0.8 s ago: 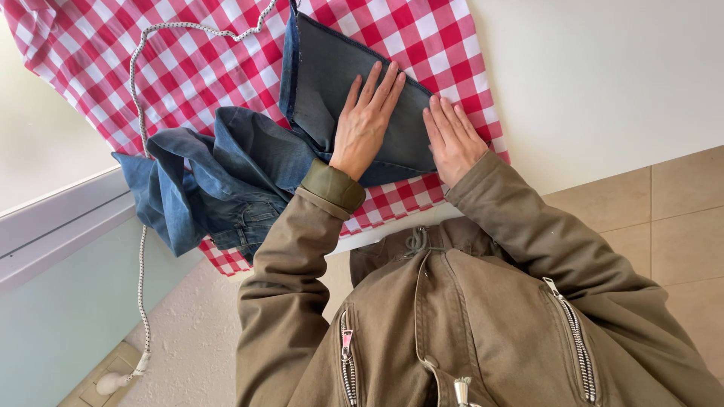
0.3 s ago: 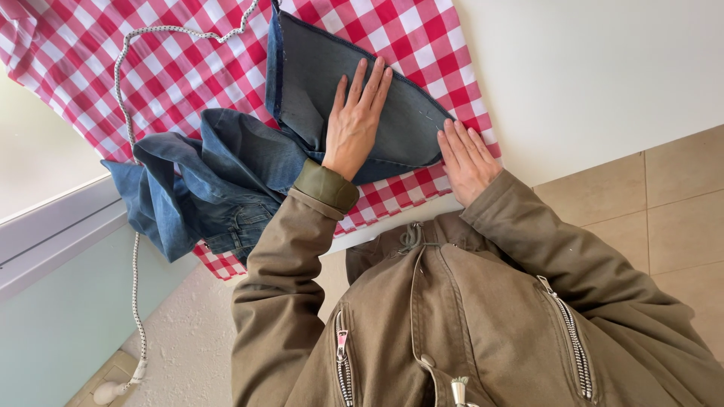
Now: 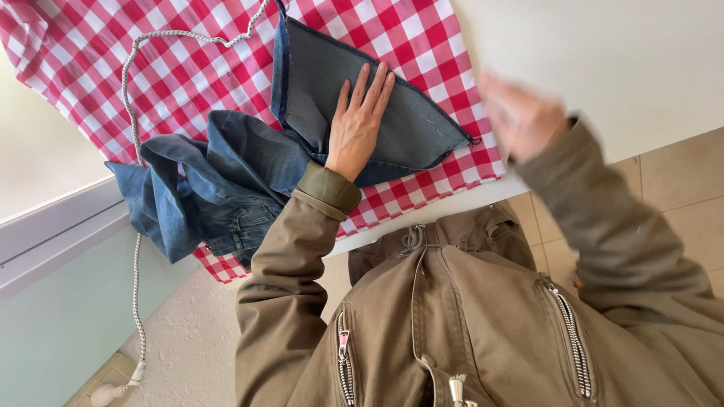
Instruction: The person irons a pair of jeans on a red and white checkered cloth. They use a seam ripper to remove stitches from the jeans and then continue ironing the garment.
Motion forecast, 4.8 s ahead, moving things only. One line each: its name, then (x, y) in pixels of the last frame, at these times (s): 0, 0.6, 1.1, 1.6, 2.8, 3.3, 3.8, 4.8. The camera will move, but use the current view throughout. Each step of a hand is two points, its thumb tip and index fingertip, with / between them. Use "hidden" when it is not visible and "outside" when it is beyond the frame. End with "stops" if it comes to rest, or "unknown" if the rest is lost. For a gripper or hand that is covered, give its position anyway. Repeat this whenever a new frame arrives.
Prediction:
white and magenta iron: hidden (468, 6) (468, 132) (445, 123) (437, 116) (429, 114) stops
left hand: (372, 109)/(393, 72) (372, 120)/(396, 83) (370, 123)/(396, 88) (381, 124)/(383, 82) (381, 124)/(372, 80) (378, 126)/(371, 75) (376, 124)/(369, 73) (372, 121)/(365, 71)
right hand: (482, 111)/(480, 84) (455, 7)/(467, 1) (468, 150)/(491, 131) (446, 135)/(471, 119) (438, 130)/(463, 113) (434, 128)/(453, 108) (426, 123)/(447, 108) (422, 123)/(442, 106)

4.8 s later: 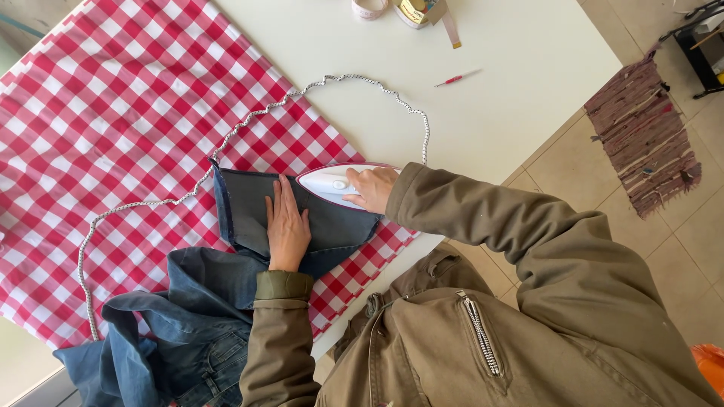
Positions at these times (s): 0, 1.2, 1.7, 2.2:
white and magenta iron: (346, 187) (351, 186) (374, 192) (423, 190)
right hand: (345, 197)/(355, 179) (352, 194)/(359, 176) (376, 206)/(390, 187) (428, 197)/(440, 175)

